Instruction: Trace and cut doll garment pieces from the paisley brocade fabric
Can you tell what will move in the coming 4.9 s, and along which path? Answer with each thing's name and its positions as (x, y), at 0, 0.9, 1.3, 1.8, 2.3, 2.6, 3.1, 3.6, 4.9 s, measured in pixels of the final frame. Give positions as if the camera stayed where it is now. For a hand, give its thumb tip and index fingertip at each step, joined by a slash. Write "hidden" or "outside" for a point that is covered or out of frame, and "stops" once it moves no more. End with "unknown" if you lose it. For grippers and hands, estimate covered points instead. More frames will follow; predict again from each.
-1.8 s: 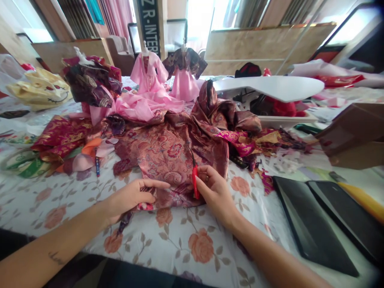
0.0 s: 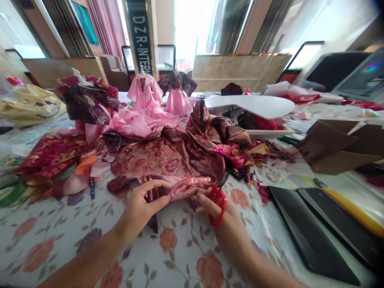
red-handled scissors: (218, 196) (190, 227) (190, 222) (183, 240) (175, 233) (173, 233) (174, 237) stops
brown-pink paisley brocade fabric: (179, 157) (175, 157) (177, 155) (174, 157) (171, 161) (175, 161) (177, 160) stops
left hand: (170, 195)/(170, 187) (166, 191)/(168, 175) (166, 187)/(165, 165) (167, 191)/(166, 171) (169, 199)/(168, 180) (170, 200)/(170, 184) (169, 198)/(170, 183) (170, 202)/(170, 184) (171, 203)/(170, 181)
right hand: (198, 192)/(200, 189) (180, 234)/(179, 247) (182, 227)/(175, 245) (172, 250)/(165, 252) (175, 225)/(157, 231) (172, 225)/(156, 233) (172, 229)/(155, 241) (172, 230)/(154, 240) (173, 229)/(154, 254)

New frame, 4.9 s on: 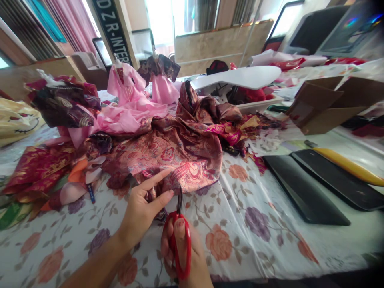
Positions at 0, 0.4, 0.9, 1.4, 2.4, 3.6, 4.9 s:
red-handled scissors: (179, 222) (179, 222) (180, 216) (180, 216) (179, 213) (183, 213) (182, 208)
left hand: (171, 190)/(167, 170) (171, 191)/(167, 170) (171, 192)/(166, 171) (172, 191)/(167, 170) (170, 191)/(162, 164) (172, 194)/(164, 167) (167, 188)/(162, 170)
right hand: (177, 214)/(163, 241) (177, 215)/(163, 241) (179, 208)/(164, 230) (178, 210)/(167, 232) (176, 209)/(169, 230) (180, 207)/(174, 231) (175, 202)/(169, 223)

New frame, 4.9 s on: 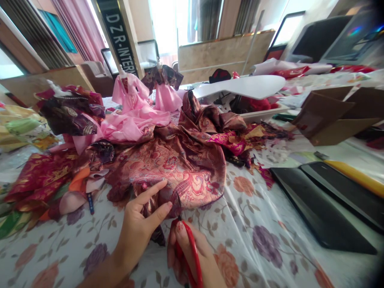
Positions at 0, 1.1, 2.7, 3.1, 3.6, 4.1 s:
left hand: (168, 203)/(163, 182) (168, 202)/(162, 180) (168, 203)/(162, 181) (168, 204)/(158, 176) (166, 197)/(160, 176) (164, 195)/(159, 178)
right hand: (176, 221)/(169, 242) (176, 221)/(169, 246) (175, 213)/(170, 236) (175, 217)/(174, 243) (175, 217)/(178, 247) unknown

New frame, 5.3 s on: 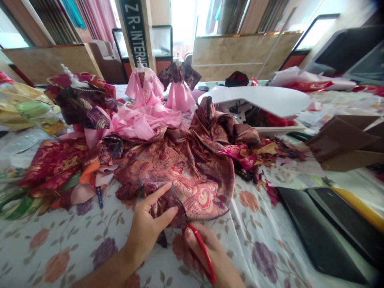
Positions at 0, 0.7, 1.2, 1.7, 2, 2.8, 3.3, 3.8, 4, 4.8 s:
right hand: (185, 226)/(183, 249) (185, 226)/(183, 252) (182, 224)/(184, 249) (183, 226)/(185, 251) (182, 226)/(185, 250) (180, 221)/(190, 246) (178, 223)/(191, 247) (179, 221)/(191, 251) (180, 221)/(191, 251) (182, 217)/(185, 247)

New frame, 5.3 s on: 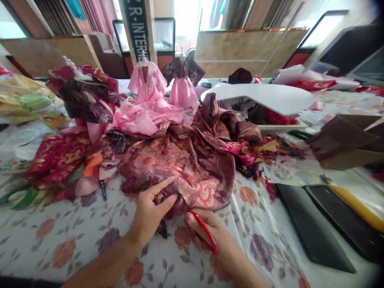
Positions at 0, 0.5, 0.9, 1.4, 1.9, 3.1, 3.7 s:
red-handled scissors: (194, 217) (191, 218) (191, 218) (188, 220) (187, 218) stops
right hand: (183, 212)/(197, 239) (181, 209)/(182, 233) (181, 209)/(182, 230) (180, 211)/(177, 231) (178, 207)/(177, 229) stops

